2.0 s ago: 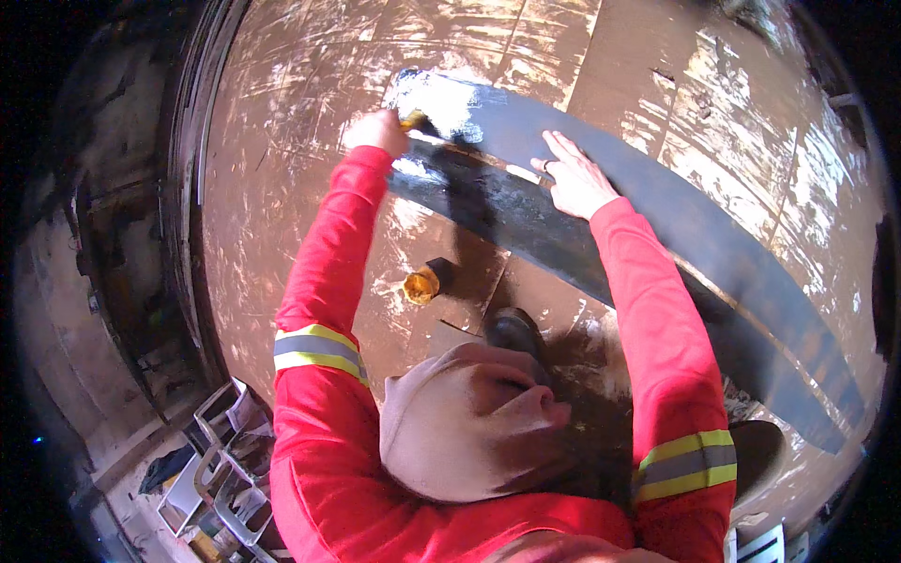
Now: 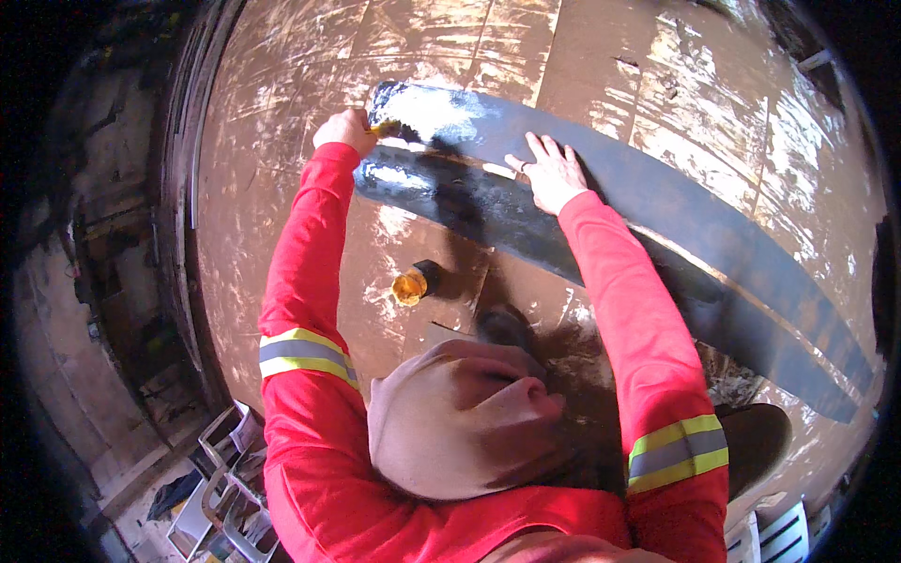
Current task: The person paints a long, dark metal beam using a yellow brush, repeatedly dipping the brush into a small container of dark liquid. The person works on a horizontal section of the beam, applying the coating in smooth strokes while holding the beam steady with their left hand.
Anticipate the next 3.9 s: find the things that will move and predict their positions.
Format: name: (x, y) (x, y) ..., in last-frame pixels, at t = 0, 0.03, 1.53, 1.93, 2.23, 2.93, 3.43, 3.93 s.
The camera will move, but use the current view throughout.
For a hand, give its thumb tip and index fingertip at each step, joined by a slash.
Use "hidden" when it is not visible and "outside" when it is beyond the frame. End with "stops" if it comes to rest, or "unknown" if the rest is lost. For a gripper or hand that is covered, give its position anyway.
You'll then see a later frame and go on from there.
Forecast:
yellow paintbrush: (383, 129) (380, 126) (448, 85) (367, 303) (394, 293) (393, 289) (385, 306) (397, 304)
left hand: (381, 134)/(370, 130) (378, 134)/(369, 131) (421, 104)/(416, 97) (354, 313)/(348, 305) (383, 300)/(375, 297) (388, 302)/(380, 296) (377, 328)/(376, 325) (388, 328)/(400, 326)
right hand: (541, 186)/(512, 158) (541, 186)/(513, 158) (552, 179)/(522, 156) (646, 191)/(622, 168) (681, 221)/(655, 193) (688, 230)/(654, 195) stops

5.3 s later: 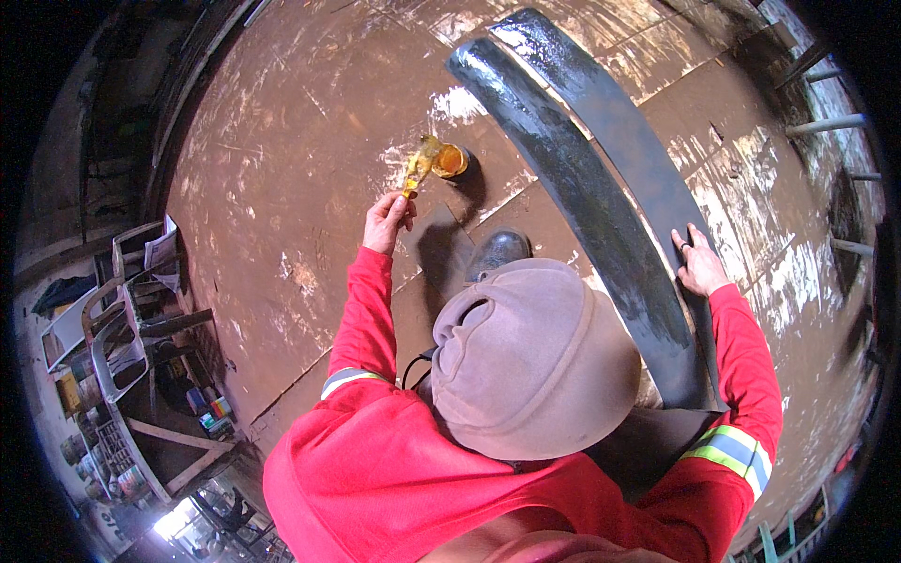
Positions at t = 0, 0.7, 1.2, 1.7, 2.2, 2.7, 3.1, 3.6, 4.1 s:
yellow paintbrush: (415, 172) (413, 171) (556, 92) (552, 53) (585, 64) (608, 87) (633, 98) (628, 107) (625, 88)
left hand: (402, 197)/(410, 193) (395, 196)/(405, 197) (517, 103)/(519, 97) (552, 55)/(550, 50) (590, 68)/(582, 56) (610, 79)/(604, 66) (624, 84)/(620, 75) (629, 101)/(623, 91) (628, 90)/(622, 73)
right hand: (685, 271)/(678, 232) (685, 270)/(676, 232) (696, 284)/(685, 247) (690, 292)/(679, 253) (684, 292)/(676, 250) (685, 294)/(677, 252) (681, 296)/(677, 251) stops

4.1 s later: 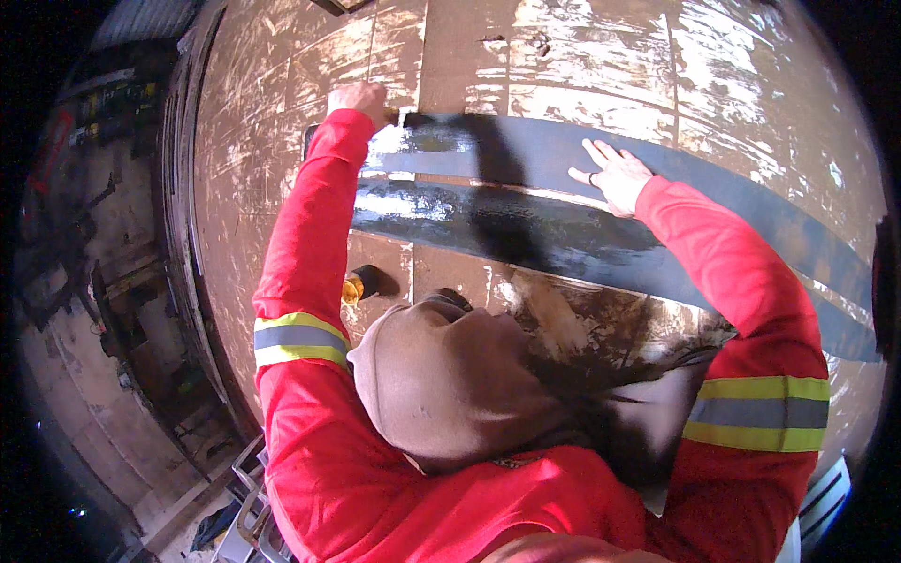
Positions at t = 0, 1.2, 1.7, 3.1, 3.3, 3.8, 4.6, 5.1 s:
yellow paintbrush: (390, 114) (351, 166) (445, 159) (425, 118) (393, 115) (409, 144) (432, 174) (405, 170)
left hand: (393, 113)/(377, 108) (349, 163)/(343, 160) (423, 167)/(414, 162) (410, 121)/(404, 112) (385, 122)/(383, 119) (402, 167)/(400, 160) (414, 186)/(405, 178) (390, 180)/(381, 173)

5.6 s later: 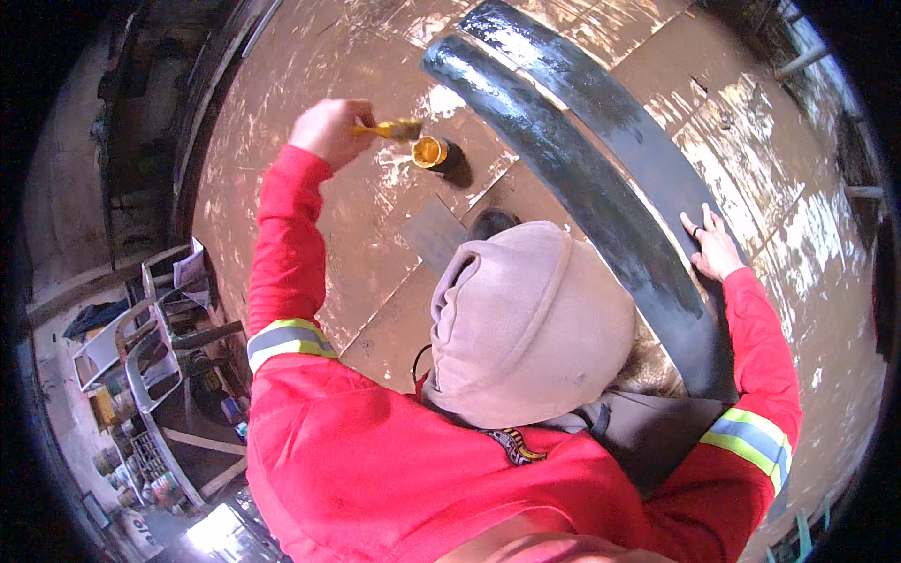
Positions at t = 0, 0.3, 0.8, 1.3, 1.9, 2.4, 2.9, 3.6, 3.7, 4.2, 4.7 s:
yellow paintbrush: (387, 129) (423, 152) (408, 153) (394, 164) (383, 172) (384, 171) (406, 177) (398, 171) (400, 169) (389, 160) (363, 73)
left hand: (372, 133)/(367, 125) (411, 153)/(408, 147) (393, 163)/(386, 157) (379, 184)/(373, 177) (370, 198)/(362, 192) (368, 200)/(370, 199) (401, 199)/(401, 197) (391, 201)/(398, 200) (390, 200)/(400, 200) (394, 190)/(393, 183) (360, 120)/(373, 107)

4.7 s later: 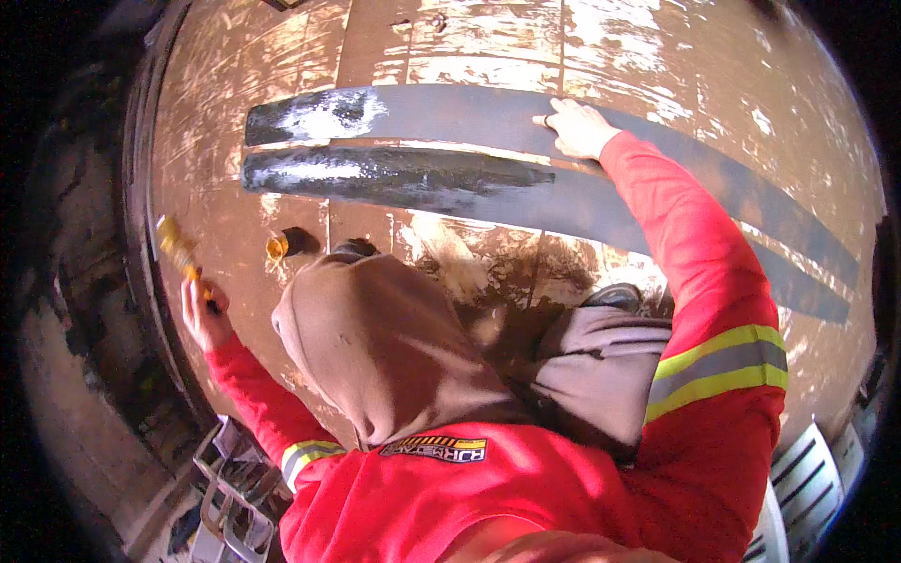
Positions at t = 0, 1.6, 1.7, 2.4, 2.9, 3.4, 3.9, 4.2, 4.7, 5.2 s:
yellow paintbrush: (182, 255) (445, 83) (451, 81) (507, 95) (357, 115) (369, 121) (389, 132) (363, 134) (342, 137) (464, 128)
left hand: (197, 279)/(202, 265) (431, 83)/(421, 78) (429, 82)/(420, 78) (489, 92)/(482, 88) (362, 109)/(347, 102) (371, 115)/(359, 110) (372, 137)/(366, 134) (348, 140)/(344, 138) (328, 144)/(323, 139) (437, 130)/(427, 124)
right hand: (562, 138)/(536, 119) (562, 160)/(537, 141) (561, 159)/(536, 141) (559, 162)/(535, 143) (558, 159)/(533, 141) (569, 168)/(537, 140) (568, 165)/(537, 140) (570, 169)/(537, 142) (572, 166)/(538, 139) (567, 161)/(538, 141)

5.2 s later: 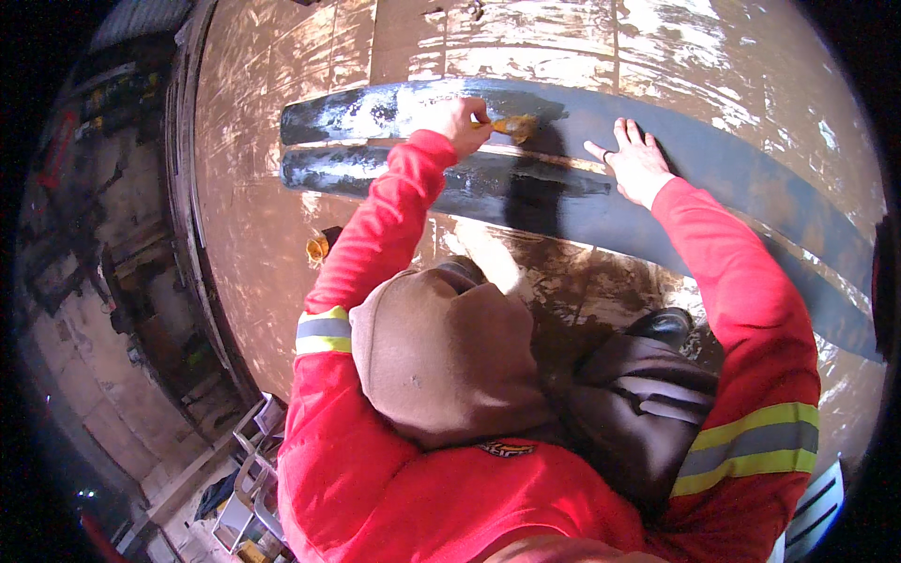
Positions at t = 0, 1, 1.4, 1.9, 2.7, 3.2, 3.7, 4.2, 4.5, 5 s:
yellow paintbrush: (507, 127) (510, 94) (426, 84) (277, 268) (318, 251) (308, 266) (292, 284) (313, 279) stops
left hand: (477, 129)/(467, 122) (488, 90)/(486, 84) (405, 89)/(398, 86) (264, 280)/(261, 275) (309, 258)/(307, 256) (301, 281)/(294, 279) (293, 307)/(289, 305) (323, 297)/(320, 294) (320, 296)/(325, 293) (319, 297)/(326, 289)
right hand: (622, 168)/(590, 143) (613, 169)/(587, 144) (615, 165)/(588, 143) (643, 179)/(599, 136) (650, 179)/(604, 134) unknown

